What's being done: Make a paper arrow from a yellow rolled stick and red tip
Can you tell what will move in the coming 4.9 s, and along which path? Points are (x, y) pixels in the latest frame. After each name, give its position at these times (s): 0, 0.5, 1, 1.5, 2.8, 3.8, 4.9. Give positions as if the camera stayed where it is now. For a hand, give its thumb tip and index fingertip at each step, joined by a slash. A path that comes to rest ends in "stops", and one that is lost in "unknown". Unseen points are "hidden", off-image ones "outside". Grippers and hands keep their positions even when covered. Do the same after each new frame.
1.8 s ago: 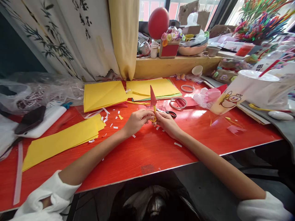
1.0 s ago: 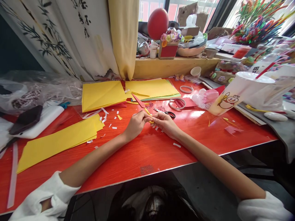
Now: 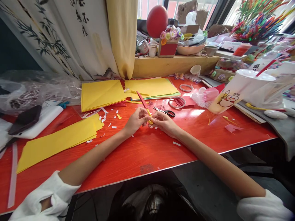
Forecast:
paper arrow with red tip and yellow stick: (147, 109) (146, 112) (146, 109) (143, 109) (149, 106) (147, 102) (147, 103)
left hand: (152, 117)/(147, 115) (152, 116)/(147, 121) (152, 115)/(150, 118) (150, 113)/(149, 115) (151, 114)/(147, 121) (150, 113)/(152, 116) (148, 113)/(148, 108)
right hand: (152, 119)/(155, 120) (150, 121)/(152, 123) (151, 118)/(151, 118) (153, 116)/(149, 112) (151, 119)/(148, 109) (155, 114)/(154, 112) (153, 116)/(152, 112)

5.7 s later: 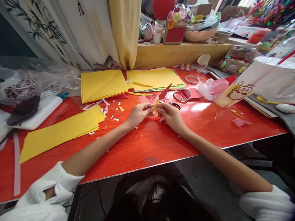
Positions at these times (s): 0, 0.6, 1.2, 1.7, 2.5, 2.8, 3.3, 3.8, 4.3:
paper arrow with red tip and yellow stick: (159, 100) (161, 102) (160, 103) (152, 102) (153, 111) (151, 101) (151, 97) (151, 97) (154, 100)
left hand: (156, 109)/(157, 108) (158, 112)/(156, 109) (156, 113)/(154, 113) (150, 110)/(150, 111) (154, 113)/(152, 114) (150, 109)/(149, 115) (155, 108)/(154, 110) (156, 108)/(155, 111) (155, 112)/(154, 114)
right hand: (158, 109)/(156, 110) (157, 109)/(164, 110) (158, 110)/(164, 112) (153, 115)/(158, 116) (155, 112)/(156, 112) (152, 113)/(154, 109) (158, 106)/(155, 104) (159, 106)/(156, 103) (156, 109)/(158, 112)

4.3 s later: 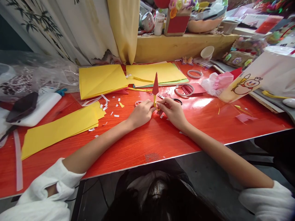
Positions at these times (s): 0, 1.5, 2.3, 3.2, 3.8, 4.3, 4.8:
paper arrow with red tip and yellow stick: (155, 95) (150, 95) (153, 96) (155, 93) (157, 91) (157, 93) (157, 103)
left hand: (156, 108)/(155, 110) (156, 102)/(155, 101) (156, 104)/(157, 105) (155, 98)/(155, 104) (161, 98)/(155, 106) (158, 99)/(155, 107) (155, 101)/(155, 111)
right hand: (157, 104)/(159, 107) (158, 103)/(159, 102) (156, 104)/(161, 106) (156, 105)/(163, 111) (154, 106)/(165, 107) (160, 100)/(159, 109) (158, 104)/(161, 110)

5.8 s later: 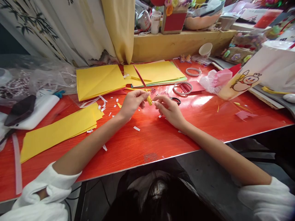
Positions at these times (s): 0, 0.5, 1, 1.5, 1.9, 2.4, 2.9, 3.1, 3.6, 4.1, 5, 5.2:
paper arrow with red tip and yellow stick: (145, 88) (149, 96) (160, 94) (154, 87) (152, 91) (149, 94) (154, 96) (155, 97) (149, 94) (144, 95) (225, 66) (249, 92)
left hand: (153, 93)/(149, 99) (149, 90)/(153, 96) (148, 94)/(149, 94) (157, 103)/(157, 105) (155, 106)/(155, 108) (155, 98)/(153, 101) (157, 102)/(154, 104) (157, 101)/(157, 103) (152, 95)/(148, 101) (150, 90)/(147, 94) (131, 78)/(136, 93) (118, 88)/(125, 99)
right hand: (155, 103)/(153, 101) (151, 110)/(146, 99) (156, 103)/(150, 101) (158, 100)/(156, 101) (155, 103)/(154, 106) (154, 106)/(153, 110) (154, 109)/(153, 112) (155, 108)/(157, 114) (155, 102)/(151, 104) (151, 108)/(150, 109) (212, 89)/(209, 97) (226, 113)/(225, 113)

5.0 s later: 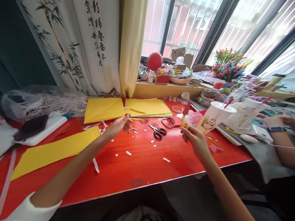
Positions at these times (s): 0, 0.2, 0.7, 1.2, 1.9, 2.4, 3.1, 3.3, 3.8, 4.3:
paper arrow with red tip and yellow stick: (184, 117) (200, 132) (249, 139) (238, 136) (224, 132) stops
left hand: (130, 115)/(133, 123) (121, 120)/(124, 127) (122, 121)/(123, 128) (120, 118)/(122, 125) (116, 150)/(114, 150) (131, 152)/(130, 153) (127, 137)/(130, 135) (127, 136)/(129, 134) (130, 140)/(132, 140) (130, 141)/(132, 142)
right hand: (182, 128)/(183, 132) (196, 145)/(197, 145) (245, 146)/(241, 146) unknown

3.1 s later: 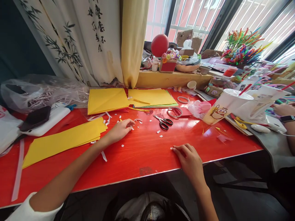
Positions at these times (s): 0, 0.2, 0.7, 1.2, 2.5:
left hand: (132, 128)/(135, 126) (133, 127)/(135, 125) (136, 130)/(137, 131) (136, 132)/(138, 133) (105, 150)/(107, 147)
right hand: (174, 148)/(175, 150) (174, 148)/(176, 151) (175, 142)/(176, 147) (176, 144)/(176, 146) (174, 164)/(171, 160)

